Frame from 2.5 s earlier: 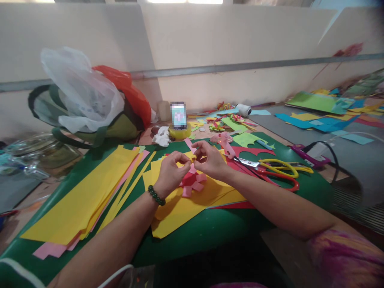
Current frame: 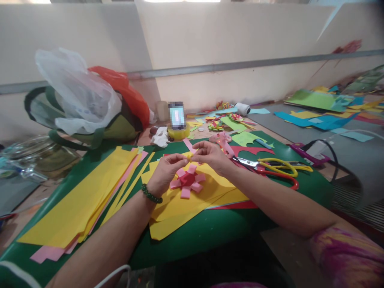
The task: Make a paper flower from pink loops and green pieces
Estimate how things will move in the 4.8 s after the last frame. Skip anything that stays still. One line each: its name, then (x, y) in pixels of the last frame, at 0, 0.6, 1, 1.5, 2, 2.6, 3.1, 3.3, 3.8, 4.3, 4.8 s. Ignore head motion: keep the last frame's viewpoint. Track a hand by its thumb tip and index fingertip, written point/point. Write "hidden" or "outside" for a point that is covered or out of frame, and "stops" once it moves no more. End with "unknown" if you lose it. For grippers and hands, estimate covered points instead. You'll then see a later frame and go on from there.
left hand: (191, 161)/(188, 162) (190, 160)/(187, 161) (190, 160)/(187, 161) (192, 161)/(187, 162) (191, 160)/(187, 161) (192, 162)/(187, 163) (192, 161)/(187, 163) (192, 161)/(187, 162) (190, 161)/(185, 160) (191, 159)/(185, 160) (192, 160)/(183, 150)

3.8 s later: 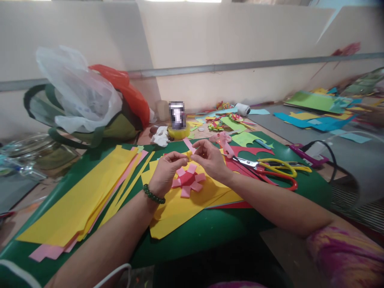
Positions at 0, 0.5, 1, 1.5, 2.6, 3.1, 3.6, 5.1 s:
short yellow paper strip: (189, 155) (190, 155) (190, 157) (189, 158) (190, 159) (189, 165) (186, 170) (184, 169)
left hand: (191, 160)/(186, 159) (192, 159)/(185, 159) (192, 160)/(183, 150) (193, 164)/(184, 151) (196, 164)/(193, 166) (193, 164)/(189, 167) (188, 173)/(184, 171) (186, 173)/(182, 170)
right hand: (189, 155)/(193, 149) (191, 154)/(194, 150) (193, 156)/(195, 149) (189, 159)/(190, 147) (190, 157)/(191, 152) (209, 164)/(223, 164) (222, 146)/(226, 148) (219, 138)/(227, 148)

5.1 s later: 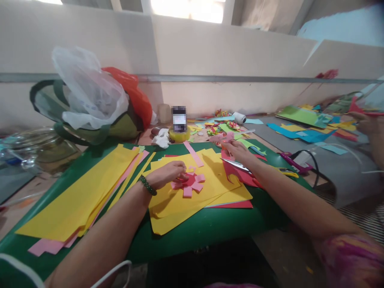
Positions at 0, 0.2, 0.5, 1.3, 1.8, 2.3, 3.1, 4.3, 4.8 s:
left hand: (189, 173)/(185, 171) (193, 169)/(187, 169) (194, 167)/(190, 170) (184, 179)/(189, 181) (188, 180)/(192, 182) (191, 181)/(192, 184) (186, 182)/(194, 181) (197, 185)/(187, 162) unknown
right hand: (219, 143)/(226, 152) (217, 147)/(221, 155) (221, 153)/(227, 160) (198, 171)/(194, 165) (198, 174)/(193, 165) (200, 164)/(198, 159) (197, 169)/(197, 164) (198, 158)/(194, 160) (194, 167)/(190, 163)

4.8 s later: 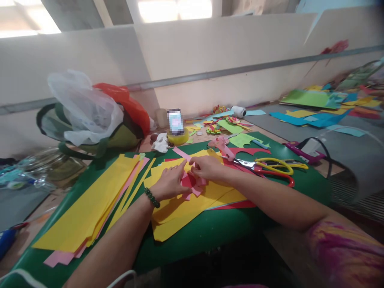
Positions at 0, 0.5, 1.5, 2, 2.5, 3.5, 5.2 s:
pink hot glue gun: (221, 145) (221, 145) (221, 145) hidden hidden (204, 162) hidden
short yellow paper strip: hidden (166, 175) (182, 178) (182, 193) (182, 191) (181, 191) (180, 177)
right hand: (193, 170)/(189, 166) (191, 161)/(200, 167) (222, 155)/(235, 157) unknown

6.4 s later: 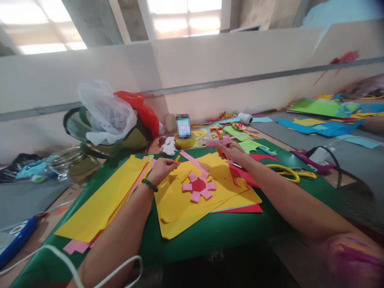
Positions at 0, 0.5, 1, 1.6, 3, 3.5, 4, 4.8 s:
pink hot glue gun: (220, 143) (215, 150) (219, 145) (215, 148) (211, 150) stops
short yellow paper strip: (177, 159) (172, 156) (181, 157) (205, 170) (204, 167) (203, 163) (203, 163) (200, 162)
left hand: (184, 166)/(179, 168) (181, 156)/(186, 153) (192, 160)/(195, 165) (210, 177)/(206, 181) (211, 173)/(204, 173) (207, 168)/(200, 172) (207, 168)/(201, 172) (204, 163)/(197, 169)
right hand: (211, 142)/(219, 153) (207, 156)/(204, 155) (208, 155)/(207, 154) (203, 161)/(207, 158) (202, 164)/(205, 161) (200, 162)/(203, 159) unknown

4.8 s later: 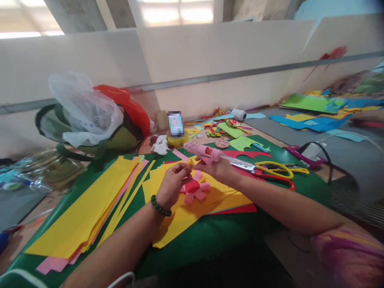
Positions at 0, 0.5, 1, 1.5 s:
pink hot glue gun: (203, 151) (203, 151) (204, 152) (210, 145)
short yellow paper strip: (192, 162) (192, 163) (193, 163) (181, 159)
left hand: (196, 164)/(190, 169) (196, 165)/(190, 168) (197, 167)/(189, 168) (185, 159)/(179, 162)
right hand: (192, 164)/(197, 159) (193, 165)/(198, 160) (192, 165)/(196, 159) (197, 156)/(195, 155)

